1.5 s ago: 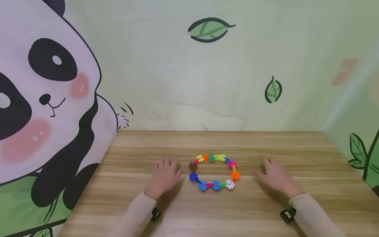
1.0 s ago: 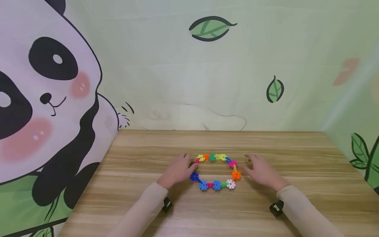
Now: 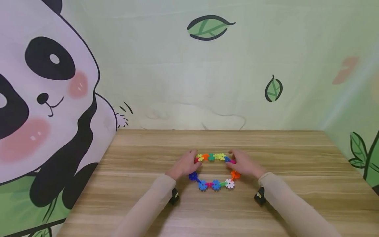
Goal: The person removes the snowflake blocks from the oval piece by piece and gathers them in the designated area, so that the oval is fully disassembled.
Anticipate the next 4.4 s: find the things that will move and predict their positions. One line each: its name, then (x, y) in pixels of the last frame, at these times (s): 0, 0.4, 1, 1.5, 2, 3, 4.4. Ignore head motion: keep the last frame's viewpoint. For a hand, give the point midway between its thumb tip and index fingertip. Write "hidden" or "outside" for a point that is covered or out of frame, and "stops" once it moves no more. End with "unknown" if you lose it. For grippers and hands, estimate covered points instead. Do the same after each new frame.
pink snowflake block: (233, 161) (232, 161) (234, 161) (234, 159) (232, 156) (230, 155) (228, 153)
left hand: (196, 153) (197, 155) (196, 154) (197, 156) (202, 153) (211, 151) (210, 152)

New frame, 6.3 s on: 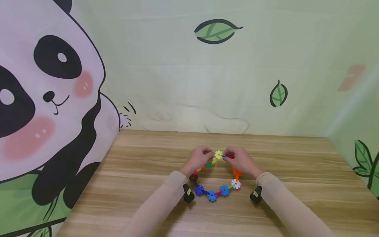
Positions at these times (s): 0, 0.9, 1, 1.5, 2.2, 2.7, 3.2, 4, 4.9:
yellow snowflake block: (219, 155) (216, 156) (216, 156) (215, 155) (212, 156) (194, 149) (175, 148) (148, 153) (144, 152)
left hand: (210, 150) (213, 153) (213, 153) (212, 153) (209, 151) (193, 145) (175, 145) (149, 150) (145, 149)

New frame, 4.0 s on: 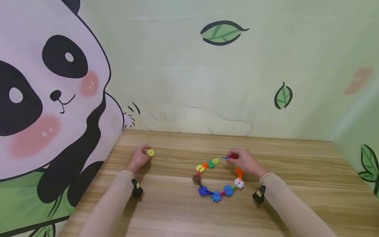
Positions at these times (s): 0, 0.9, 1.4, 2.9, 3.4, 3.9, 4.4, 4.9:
left hand: (152, 150) (149, 149) (145, 149) (203, 151) (213, 154) stops

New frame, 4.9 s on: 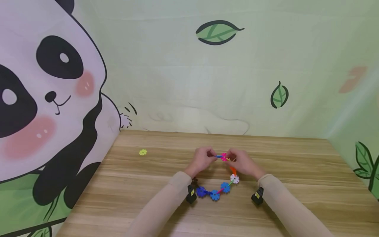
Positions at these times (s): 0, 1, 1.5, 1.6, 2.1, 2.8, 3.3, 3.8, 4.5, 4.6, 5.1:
blue snowflake block: (219, 157) (217, 156) (216, 155) (215, 154) (205, 148) (182, 147) (172, 151) (161, 156) (157, 154) stops
left hand: (212, 154) (215, 154) (214, 153) (213, 153) (204, 146) (183, 143) (173, 148) (162, 152) (157, 151) stops

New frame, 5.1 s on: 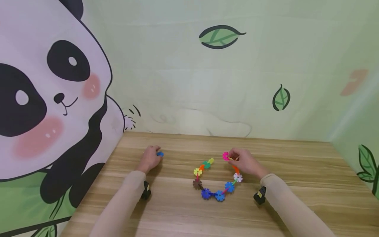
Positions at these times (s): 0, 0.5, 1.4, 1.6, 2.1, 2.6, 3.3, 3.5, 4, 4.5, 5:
pink snowflake block: (226, 156) (226, 155) (224, 156) (223, 156) (223, 157) (222, 157) (220, 155) (218, 155) (218, 156) (216, 154) (206, 149)
left hand: (161, 149) (179, 147) (209, 152) (213, 152) (216, 152) (217, 153) (214, 152) (215, 152) (215, 152) (214, 152) (205, 148)

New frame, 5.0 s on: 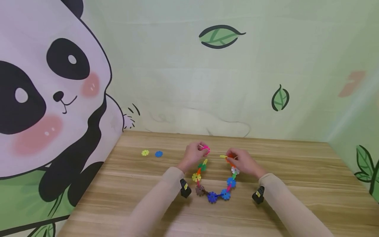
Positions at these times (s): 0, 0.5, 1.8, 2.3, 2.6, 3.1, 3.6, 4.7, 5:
pink snowflake block: (205, 149) (187, 150) (169, 155) stops
left hand: (204, 147) (187, 147) (169, 153) (169, 152) (168, 151) (177, 147) (194, 148) (214, 155) (215, 156)

